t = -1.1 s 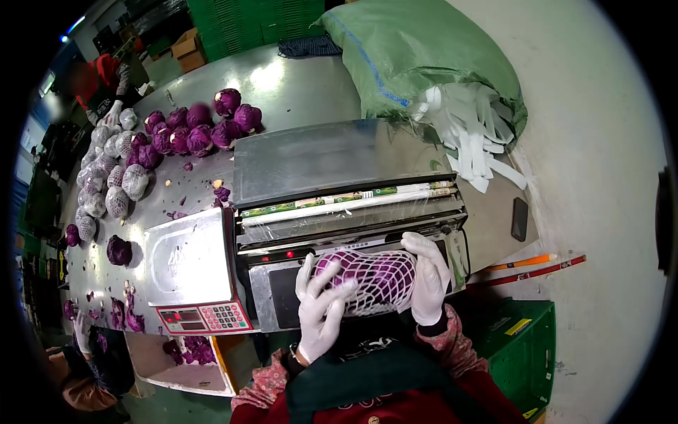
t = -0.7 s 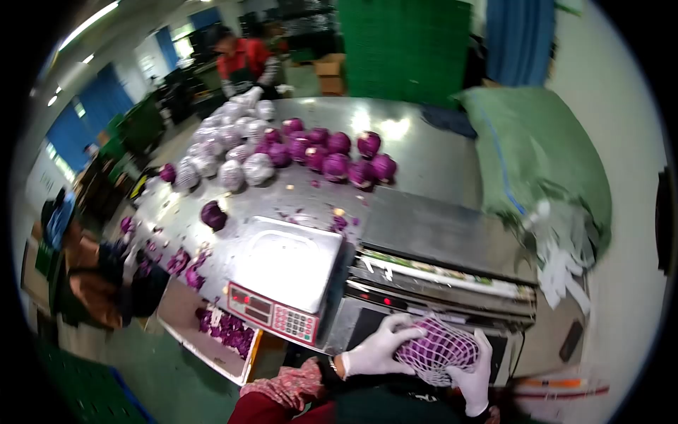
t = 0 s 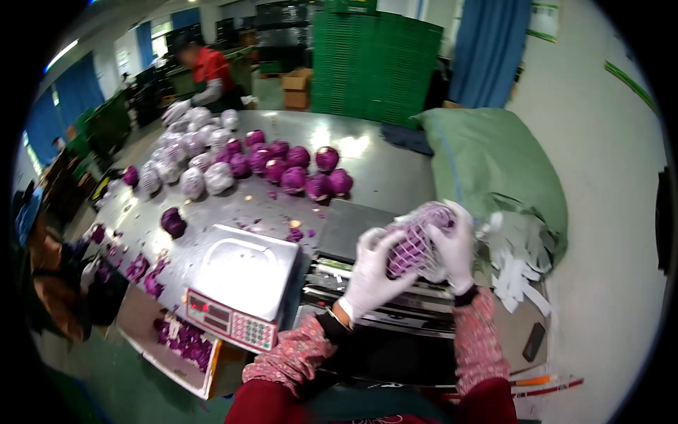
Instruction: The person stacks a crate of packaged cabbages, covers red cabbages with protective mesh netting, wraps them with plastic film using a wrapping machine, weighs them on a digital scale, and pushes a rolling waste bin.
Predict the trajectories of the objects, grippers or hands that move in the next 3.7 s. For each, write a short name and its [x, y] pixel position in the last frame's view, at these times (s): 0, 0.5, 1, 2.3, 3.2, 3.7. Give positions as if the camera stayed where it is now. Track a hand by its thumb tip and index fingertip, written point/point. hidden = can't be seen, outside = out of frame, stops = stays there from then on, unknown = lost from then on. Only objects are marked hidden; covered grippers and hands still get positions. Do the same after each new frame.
left hand: [412, 276]/[401, 235] [419, 260]/[401, 216] [415, 264]/[397, 221] [366, 392]/[384, 377] outside unknown
right hand: [429, 231]/[448, 206] [415, 215]/[425, 197] [415, 214]/[423, 193] [370, 358]/[356, 359] [123, 401]/[114, 371] unknown

